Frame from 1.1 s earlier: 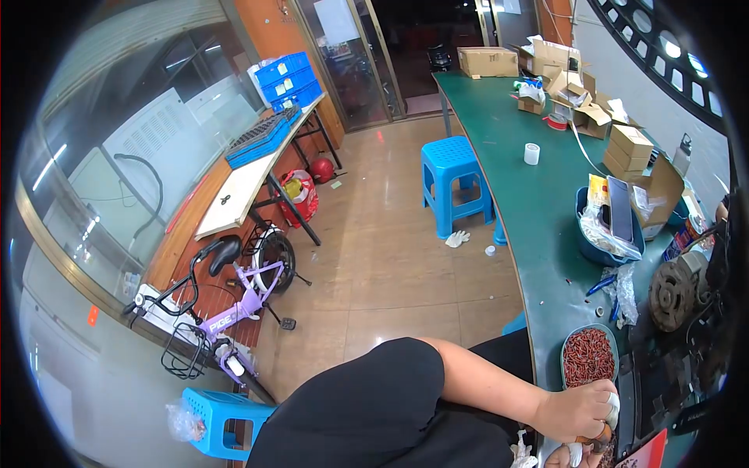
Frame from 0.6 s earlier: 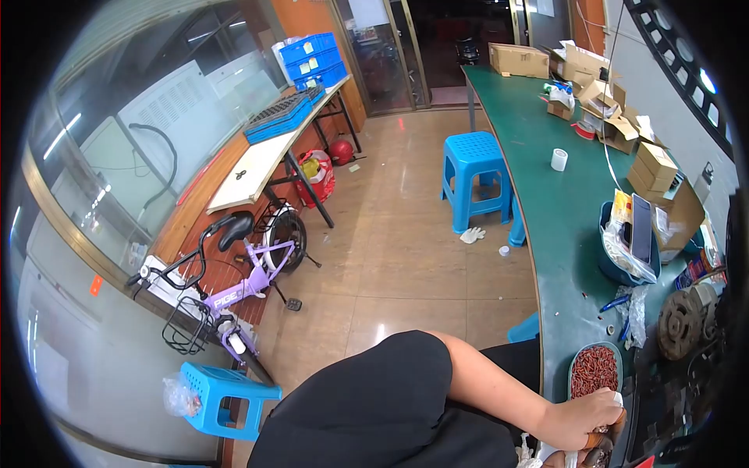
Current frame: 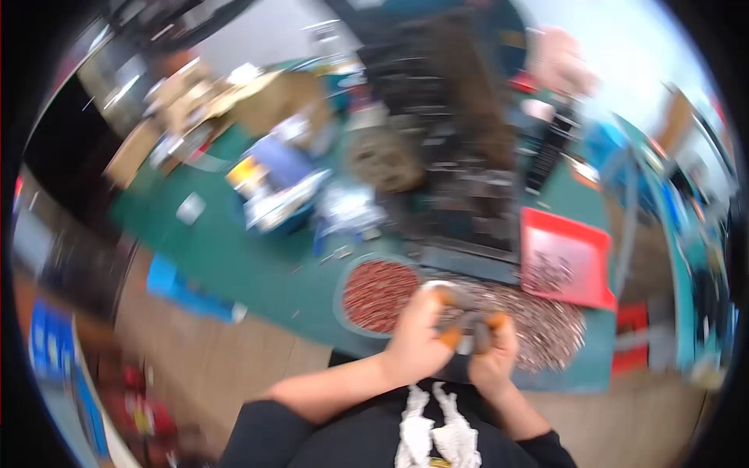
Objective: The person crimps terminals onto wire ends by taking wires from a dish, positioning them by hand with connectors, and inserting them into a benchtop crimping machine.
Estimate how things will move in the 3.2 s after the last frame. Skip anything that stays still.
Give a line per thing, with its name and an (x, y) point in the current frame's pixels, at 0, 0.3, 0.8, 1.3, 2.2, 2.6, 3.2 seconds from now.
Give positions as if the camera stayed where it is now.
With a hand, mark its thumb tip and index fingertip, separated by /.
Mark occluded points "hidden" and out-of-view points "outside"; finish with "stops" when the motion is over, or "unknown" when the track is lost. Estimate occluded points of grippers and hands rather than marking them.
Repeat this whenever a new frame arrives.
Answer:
left hand: (465, 317)/(464, 301) (471, 298)/(471, 287) (483, 311)/(488, 305) (431, 273)/(435, 269) (481, 199)/(479, 191) stops
right hand: (474, 325)/(471, 320) (473, 321)/(482, 307) (492, 339)/(496, 336) (503, 321)/(508, 315) (507, 188)/(503, 188) stops

